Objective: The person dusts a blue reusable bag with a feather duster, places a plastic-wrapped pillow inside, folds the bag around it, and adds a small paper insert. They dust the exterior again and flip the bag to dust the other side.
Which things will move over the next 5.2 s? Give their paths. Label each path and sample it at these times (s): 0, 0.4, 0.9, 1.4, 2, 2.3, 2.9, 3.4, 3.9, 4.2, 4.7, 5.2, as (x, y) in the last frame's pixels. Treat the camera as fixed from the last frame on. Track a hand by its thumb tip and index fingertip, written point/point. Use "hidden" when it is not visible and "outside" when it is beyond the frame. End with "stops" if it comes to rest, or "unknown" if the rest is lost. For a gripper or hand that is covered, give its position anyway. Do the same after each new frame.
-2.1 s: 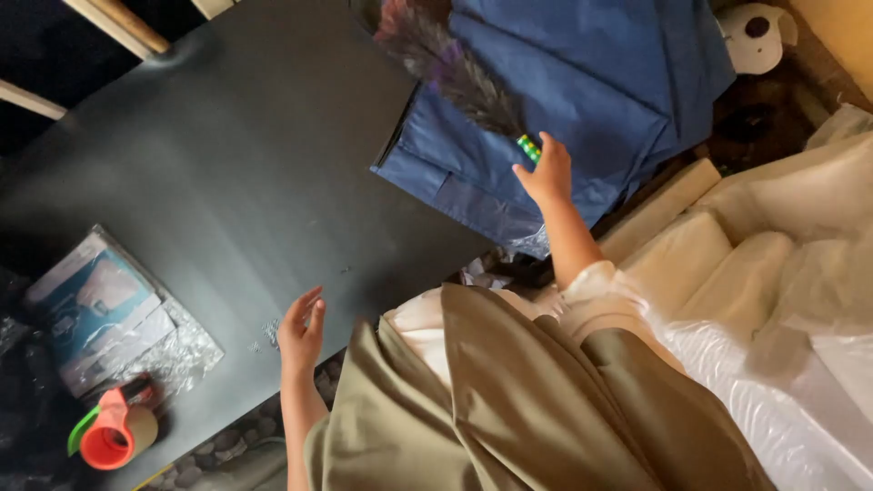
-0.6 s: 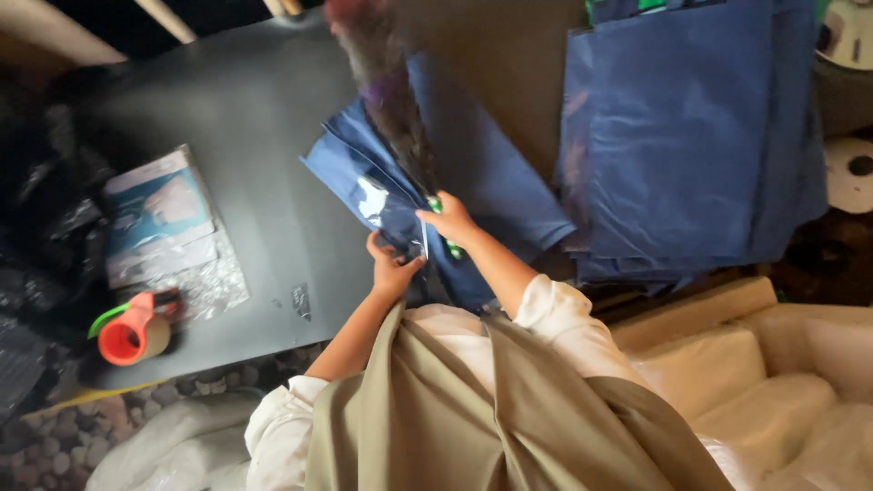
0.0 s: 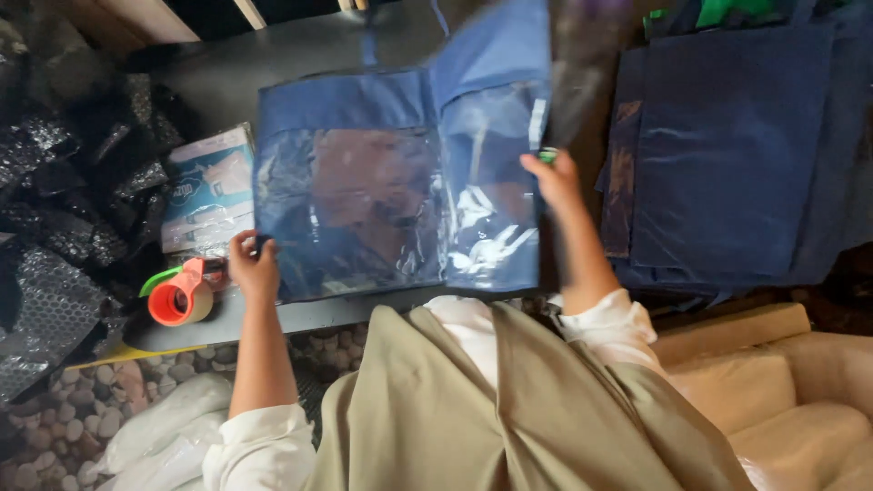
feather duster with green handle: (576, 75) (613, 115) (470, 150) (329, 249) (326, 195) (352, 164) (372, 113) (440, 140) (431, 209) (437, 119) (499, 106) (581, 126)
left hand: (271, 242)/(254, 232) (345, 284)/(304, 242) (358, 288)/(319, 256) (355, 287)/(303, 268) (344, 279)/(297, 263) (340, 272)/(297, 258) stops
right hand: (521, 158)/(539, 157) (578, 214)/(591, 202) (520, 230)/(527, 213) (448, 273)/(429, 239) (437, 224)/(428, 203) (449, 197)/(441, 179) (453, 175)/(449, 159) (533, 180)/(529, 172) (526, 207)/(516, 198) (524, 184)/(518, 178) (557, 182)/(553, 178) (625, 211)/(623, 208)

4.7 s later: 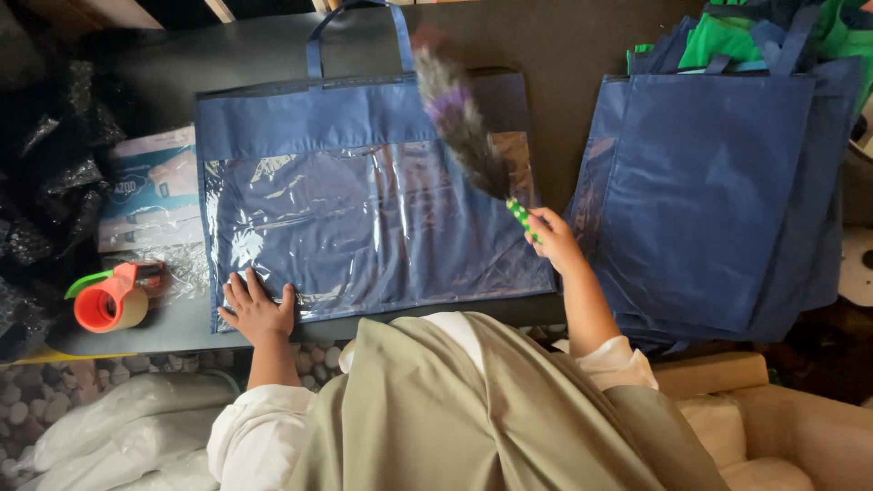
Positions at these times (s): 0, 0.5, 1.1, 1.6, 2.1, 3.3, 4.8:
feather duster with green handle: (469, 136) (552, 165) (539, 156) (502, 171) (720, 162) stops
blue bag with clear window: (371, 199) (370, 196) (370, 196) (372, 194) (378, 193) (420, 364) (391, 177)
left hand: (291, 286)/(248, 269) (289, 285)/(246, 269) (289, 285)/(246, 268) (291, 284)/(247, 268) (257, 292)/(211, 293) unknown
right hand: (528, 216)/(525, 210) (595, 252)/(594, 248) (573, 240)/(570, 235) (580, 250)/(580, 243) (638, 255)/(661, 240) (780, 256)/(730, 222) (541, 229)/(561, 222)

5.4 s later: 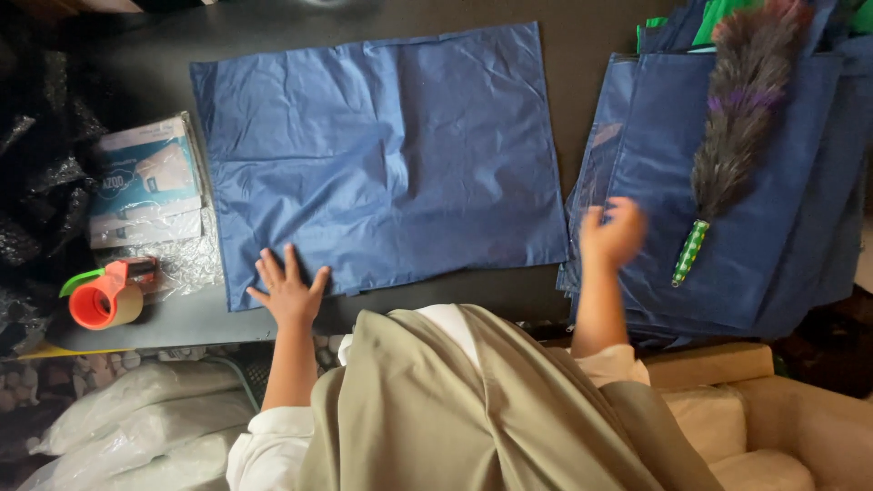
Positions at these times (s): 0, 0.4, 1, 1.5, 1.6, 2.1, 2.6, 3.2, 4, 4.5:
feather duster with green handle: (731, 143) (730, 133) (344, 249) (310, 194) (326, 250) (300, 234) (320, 162) (428, 114) (385, 226) (471, 115)
left hand: (326, 270)/(286, 248) (300, 276)/(257, 262) (299, 277)/(266, 264) (300, 280)/(259, 268) (300, 280)/(261, 269) (301, 282)/(262, 272) (299, 281)/(257, 267) stops
right hand: (600, 214)/(614, 206) (672, 235)/(689, 231) (443, 230)/(432, 219) (422, 227)/(416, 202) (429, 233)/(420, 213) (418, 234)/(409, 218) (445, 209)/(437, 197) (502, 196)/(498, 183) (502, 228)/(493, 218) (547, 204)/(543, 195)

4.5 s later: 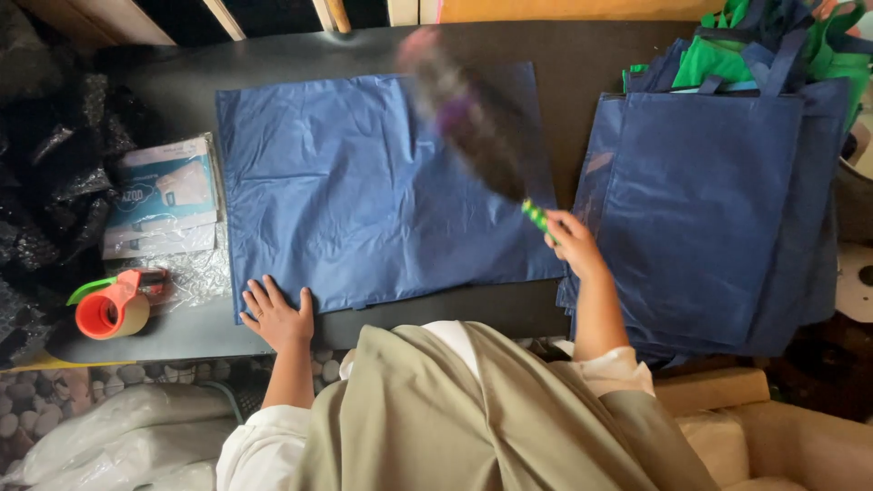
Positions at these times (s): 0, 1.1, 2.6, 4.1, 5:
feather duster with green handle: (477, 139) (558, 147) (703, 188) stops
blue bag with clear window: (387, 188) (400, 179) (404, 188) (360, 162) (257, 248)
left hand: (305, 290)/(265, 276) (305, 289)/(265, 275) (393, 273)/(370, 241) (230, 278)/(245, 260) (225, 362)/(219, 358)
right hand: (549, 221)/(545, 213) (592, 227)/(591, 219) (536, 253)/(562, 233) (440, 249)/(427, 248) (410, 307)/(415, 260)

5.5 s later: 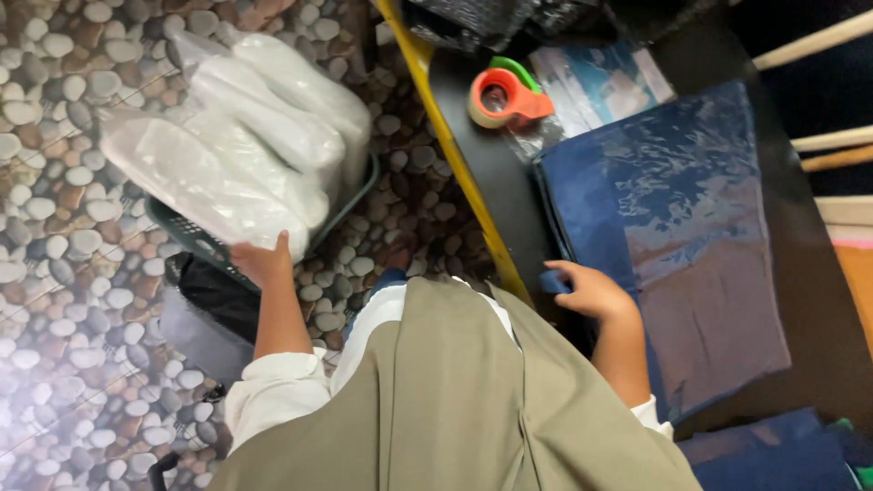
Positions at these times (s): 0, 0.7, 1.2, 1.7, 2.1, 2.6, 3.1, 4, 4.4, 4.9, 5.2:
feather duster with green handle: outside outside outside outside outside outside outside (783, 223) (836, 246) (812, 243) (731, 273)
blue bag with clear window: (664, 245) (704, 250) (612, 310) stops
plastic-wrapped white pillow: (205, 184) (166, 174) (328, 187) (611, 210) (794, 283) (758, 294) (775, 301) (804, 308) (802, 309) (802, 312) (808, 307)
left hand: (285, 231)/(240, 241) (224, 241)/(225, 250) unknown
right hand: (560, 299)/(549, 262) (606, 347)/(629, 300) (497, 209)/(474, 212) (665, 281)/(656, 265) (733, 406)/(742, 405) (723, 477)/outside (764, 452)/(773, 455) (746, 343)/(753, 325) (764, 334)/(779, 322) (755, 339)/(771, 326) (725, 389)/(730, 370)

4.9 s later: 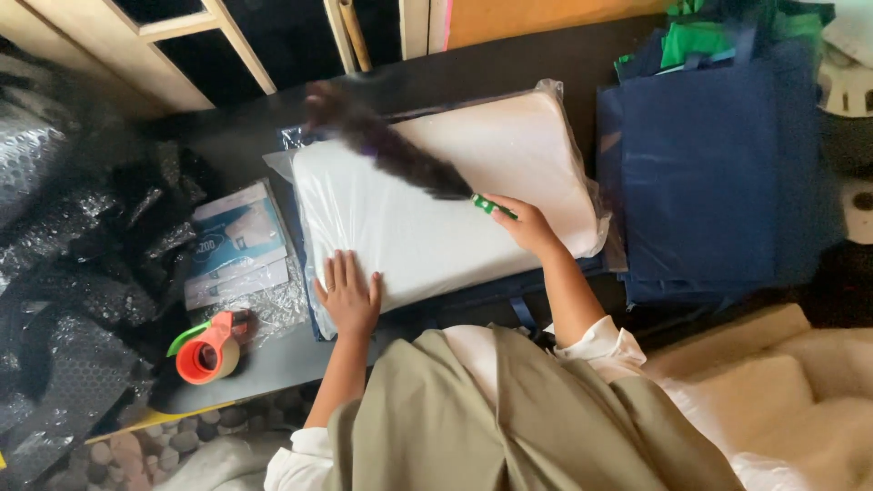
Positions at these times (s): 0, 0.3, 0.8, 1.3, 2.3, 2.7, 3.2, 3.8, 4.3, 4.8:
feather duster with green handle: (406, 160) (424, 219) (469, 158) (513, 145) (599, 173) (511, 221) (512, 201) (644, 155) (656, 151) (656, 151)
left hand: (378, 274)/(350, 253) (376, 273)/(350, 251) (375, 273)/(349, 252) (374, 273)/(349, 252) (371, 273)/(347, 253) (372, 274)/(348, 253) (371, 275)/(348, 254) (345, 280)/(310, 265) (278, 301)/(283, 301) (325, 264)/(294, 251)
right hand: (491, 212)/(484, 193) (535, 247)/(523, 230) (564, 230)/(555, 212) (572, 222)/(567, 203) (635, 261)/(631, 246) (606, 271)/(594, 256) (608, 263)/(597, 247) (626, 236)/(656, 219) (630, 209)/(625, 207) (575, 207)/(597, 175)

